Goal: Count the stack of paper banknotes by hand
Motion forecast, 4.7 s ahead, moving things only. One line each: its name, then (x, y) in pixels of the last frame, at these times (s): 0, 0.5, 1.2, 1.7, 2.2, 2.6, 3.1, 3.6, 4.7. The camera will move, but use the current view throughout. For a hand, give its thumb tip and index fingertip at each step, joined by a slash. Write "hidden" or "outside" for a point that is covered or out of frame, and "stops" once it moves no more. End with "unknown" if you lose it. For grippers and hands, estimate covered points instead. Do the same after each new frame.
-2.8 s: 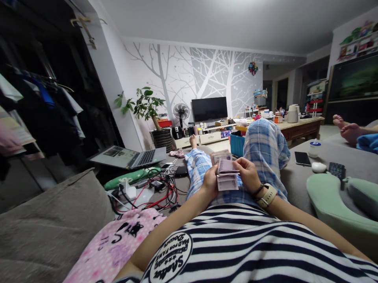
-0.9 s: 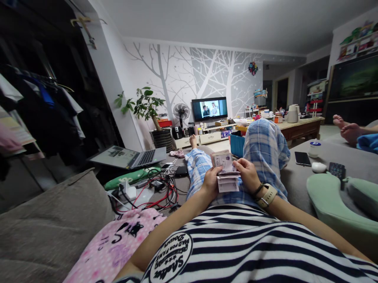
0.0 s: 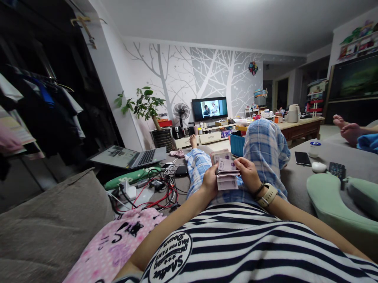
right hand: (235, 161)/(236, 167) (234, 161)/(236, 168) (234, 162)/(234, 169) (232, 163)/(237, 164) (234, 162)/(236, 168) (233, 162)/(236, 168) (233, 161)/(235, 167) (228, 154)/(232, 159) (232, 162)/(234, 167)

